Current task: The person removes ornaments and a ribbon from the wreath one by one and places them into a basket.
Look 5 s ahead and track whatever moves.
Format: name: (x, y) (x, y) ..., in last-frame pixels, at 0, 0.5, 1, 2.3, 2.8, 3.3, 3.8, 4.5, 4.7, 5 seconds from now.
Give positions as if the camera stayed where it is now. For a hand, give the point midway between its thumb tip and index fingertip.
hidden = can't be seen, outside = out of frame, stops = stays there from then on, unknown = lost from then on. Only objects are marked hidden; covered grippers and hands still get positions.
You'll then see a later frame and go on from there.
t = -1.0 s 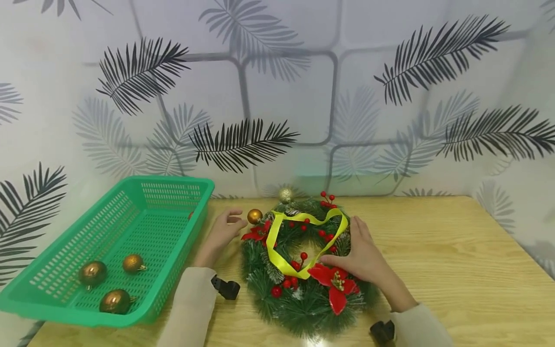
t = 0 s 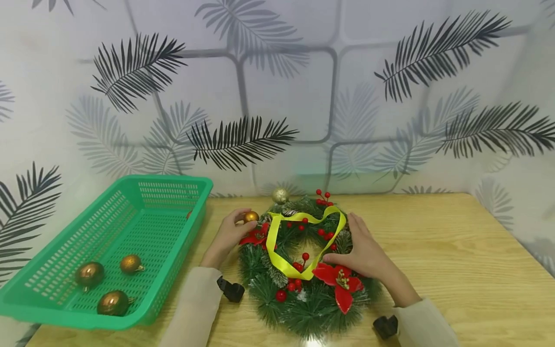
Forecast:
small orange ball ornament: (251, 218) (246, 217) (248, 214) (245, 211) (237, 210) (241, 212) (232, 202) (184, 188) (175, 189) (166, 192)
left hand: (258, 212) (254, 211) (256, 207) (256, 202) (252, 200) (248, 199) (238, 190) (192, 177) (184, 178) (178, 182)

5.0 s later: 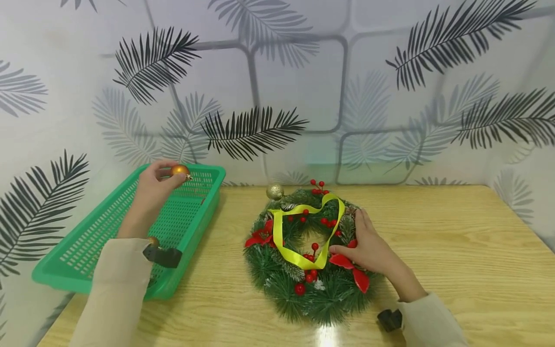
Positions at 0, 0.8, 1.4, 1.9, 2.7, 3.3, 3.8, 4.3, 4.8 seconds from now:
small orange ball ornament: (179, 173) (170, 192) (169, 199) (154, 239) stops
left hand: (192, 170) (183, 187) (182, 194) (183, 195) (188, 191) (194, 182) (218, 174) (241, 176) (250, 180)

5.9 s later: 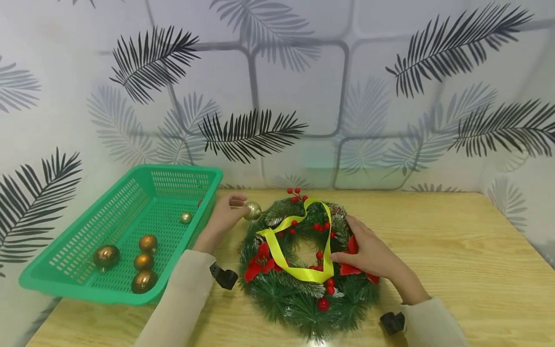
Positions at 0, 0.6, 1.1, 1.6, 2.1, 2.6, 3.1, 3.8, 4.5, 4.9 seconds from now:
glittery gold ball ornament: (251, 210) (252, 213) (251, 211) (247, 208) (241, 207) (238, 205) (235, 203) (234, 204) (237, 204) (230, 210)

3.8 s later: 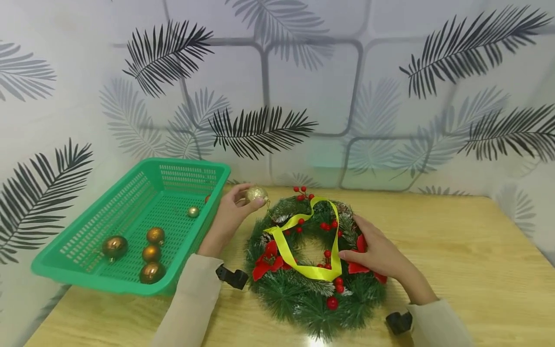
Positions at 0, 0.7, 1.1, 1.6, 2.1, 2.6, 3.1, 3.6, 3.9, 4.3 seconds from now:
glittery gold ball ornament: (256, 196) (254, 196) (247, 197) (226, 191) (205, 187) (188, 186) (171, 186) (167, 187) stops
left hand: (261, 191) (260, 191) (254, 191) (236, 186) (216, 182) (200, 181) (185, 181) (181, 182) stops

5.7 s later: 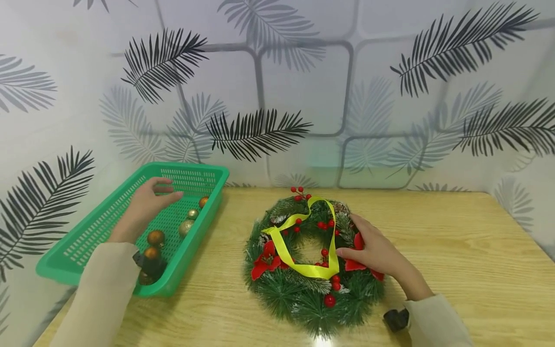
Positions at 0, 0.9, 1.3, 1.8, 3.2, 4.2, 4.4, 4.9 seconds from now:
left hand: (188, 184) (228, 174) (249, 181) (266, 203) (284, 229) (285, 229) (284, 229) (289, 219)

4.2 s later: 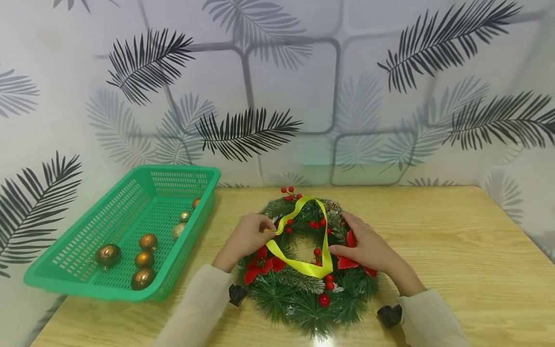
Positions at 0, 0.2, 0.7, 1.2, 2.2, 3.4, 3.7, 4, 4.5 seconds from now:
yellow ribbon loop: (301, 237) (300, 238) (300, 237) (311, 237) (320, 243) (319, 243) (307, 230) (293, 217) (279, 209)
left hand: (278, 229) (277, 229) (281, 218) (293, 211) (321, 223) (307, 214) (301, 205) (297, 197) (281, 190)

